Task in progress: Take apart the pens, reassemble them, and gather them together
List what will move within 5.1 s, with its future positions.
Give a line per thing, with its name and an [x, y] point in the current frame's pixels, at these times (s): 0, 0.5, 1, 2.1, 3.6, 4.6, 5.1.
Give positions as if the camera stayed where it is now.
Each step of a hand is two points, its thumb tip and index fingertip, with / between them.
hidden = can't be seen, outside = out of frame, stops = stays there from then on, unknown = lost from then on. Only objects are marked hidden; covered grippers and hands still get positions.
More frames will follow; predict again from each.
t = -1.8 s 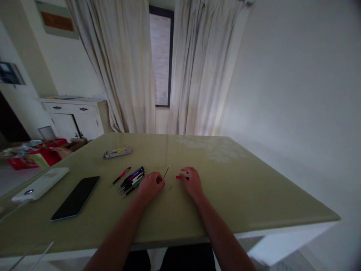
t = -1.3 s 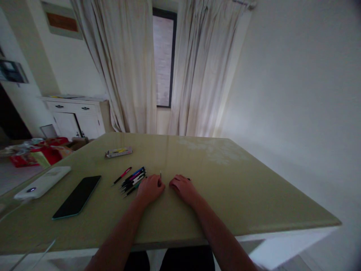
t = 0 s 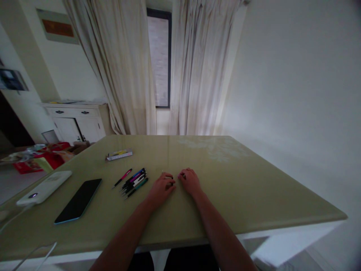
thin ink refill: hidden [162, 174] hidden [158, 178] [161, 173] [174, 171] [174, 170]
left hand: [175, 186]/[176, 184] [175, 185]/[179, 181] [170, 178]/[173, 175] [160, 179]/[158, 180] [157, 177]/[157, 178] [164, 174]/[166, 175] [166, 173]/[167, 174]
right hand: [180, 175]/[180, 176] [180, 174]/[180, 176] [180, 174]/[180, 176] [180, 173]/[180, 175] [172, 175]/[172, 176] [178, 167]/[177, 170] [178, 166]/[178, 170]

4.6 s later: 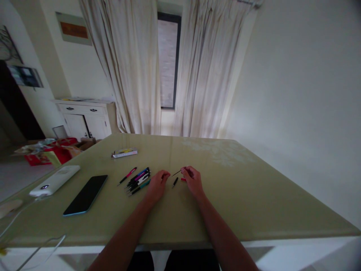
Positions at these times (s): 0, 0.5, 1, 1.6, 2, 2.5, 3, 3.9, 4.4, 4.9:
left hand: [168, 175]/[170, 176] [170, 174]/[172, 175] [172, 176]/[173, 175] [174, 185]/[177, 180] [170, 182]/[173, 180] [167, 180]/[167, 182] [165, 177]/[167, 174] [173, 177]/[172, 176] [173, 174]/[174, 175] [173, 175]/[170, 176]
right hand: [182, 169]/[182, 171] [183, 167]/[182, 171] [179, 173]/[179, 175] [187, 167]/[187, 172] [188, 167]/[187, 171] [187, 167]/[187, 171] [187, 168]/[186, 172] [183, 169]/[183, 172] [178, 174]/[179, 177] [178, 175]/[179, 177]

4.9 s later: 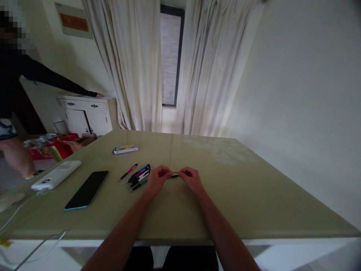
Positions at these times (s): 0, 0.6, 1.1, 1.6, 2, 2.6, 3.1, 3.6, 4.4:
black pen grip section: [174, 177] [174, 177] [169, 181] [167, 180] [165, 172] [169, 178] [168, 175] stops
left hand: [173, 173]/[170, 173] [172, 174]/[172, 169] [167, 174]/[169, 174] [171, 181]/[172, 181] [169, 173]/[171, 172] [173, 178]/[175, 177] [171, 174]/[174, 174] [172, 176]/[174, 173] [169, 175]/[170, 175]

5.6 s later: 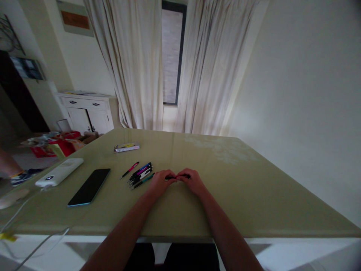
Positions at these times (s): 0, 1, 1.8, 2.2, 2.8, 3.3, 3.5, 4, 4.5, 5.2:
black pen grip section: [170, 178] [166, 174] [168, 176] [170, 177] [168, 176] [168, 175] [167, 174] [167, 174] [174, 170] [175, 169]
left hand: [177, 179]/[176, 178] [175, 175]/[176, 173] [175, 178]/[176, 177] [178, 180]/[178, 178] [177, 178]/[176, 176] [176, 177]/[176, 175] [176, 177]/[175, 174] [176, 173]/[174, 172] [173, 170]/[171, 170] [173, 169]/[172, 169]
right hand: [177, 177]/[177, 177] [177, 175]/[178, 174] [177, 177]/[178, 178] [178, 174]/[178, 177] [179, 172]/[181, 180] [179, 172]/[179, 178] [178, 174]/[178, 177] [178, 173]/[179, 178] [183, 168]/[181, 171] [184, 167]/[182, 171]

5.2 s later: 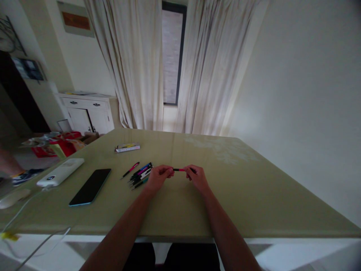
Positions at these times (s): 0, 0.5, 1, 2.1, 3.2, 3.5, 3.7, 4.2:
pink pen barrel: [183, 169] [183, 170] [183, 166] [195, 160] [239, 174] stops
black pen grip section: [176, 169] [175, 169] [175, 167] [191, 169] [246, 181] stops
green pen with black grip: [142, 182] [142, 182] [142, 182] [142, 182] [147, 178] [174, 170] [179, 171] [178, 173]
left hand: [174, 169]/[173, 169] [173, 167]/[174, 172] [173, 169]/[173, 167] [180, 174]/[178, 172] [139, 184]/[143, 184] [169, 172]/[171, 172] [176, 172]/[177, 171] [172, 171]/[172, 179]
right hand: [185, 167]/[183, 171] [185, 167]/[183, 171] [186, 164]/[187, 163] [195, 160]/[192, 157] [205, 167]/[201, 162] [174, 173]/[174, 172] [183, 172]/[182, 173] [183, 172]/[181, 174]

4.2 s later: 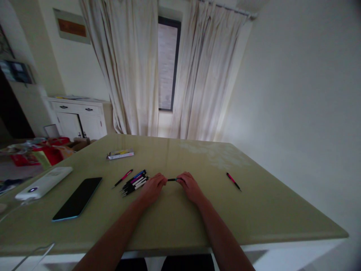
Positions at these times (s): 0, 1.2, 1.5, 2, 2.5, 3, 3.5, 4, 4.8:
green pen with black grip: [172, 180] [175, 181] [174, 182] [175, 181] [180, 180] [183, 181] [188, 180] stops
thin ink refill: hidden hidden hidden hidden [168, 181] [171, 182] [176, 176] stops
left hand: [166, 179]/[166, 186] [169, 181]/[166, 189] [168, 180]/[166, 189] [170, 183]/[172, 181] [166, 181]/[168, 182] [169, 182]/[167, 186] [159, 179]/[159, 181] stops
right hand: [177, 179]/[175, 181] [175, 181]/[174, 180] [174, 182]/[172, 181] [175, 181]/[174, 180] [179, 181]/[175, 179] [176, 183]/[175, 178] [182, 177]/[181, 177] stops

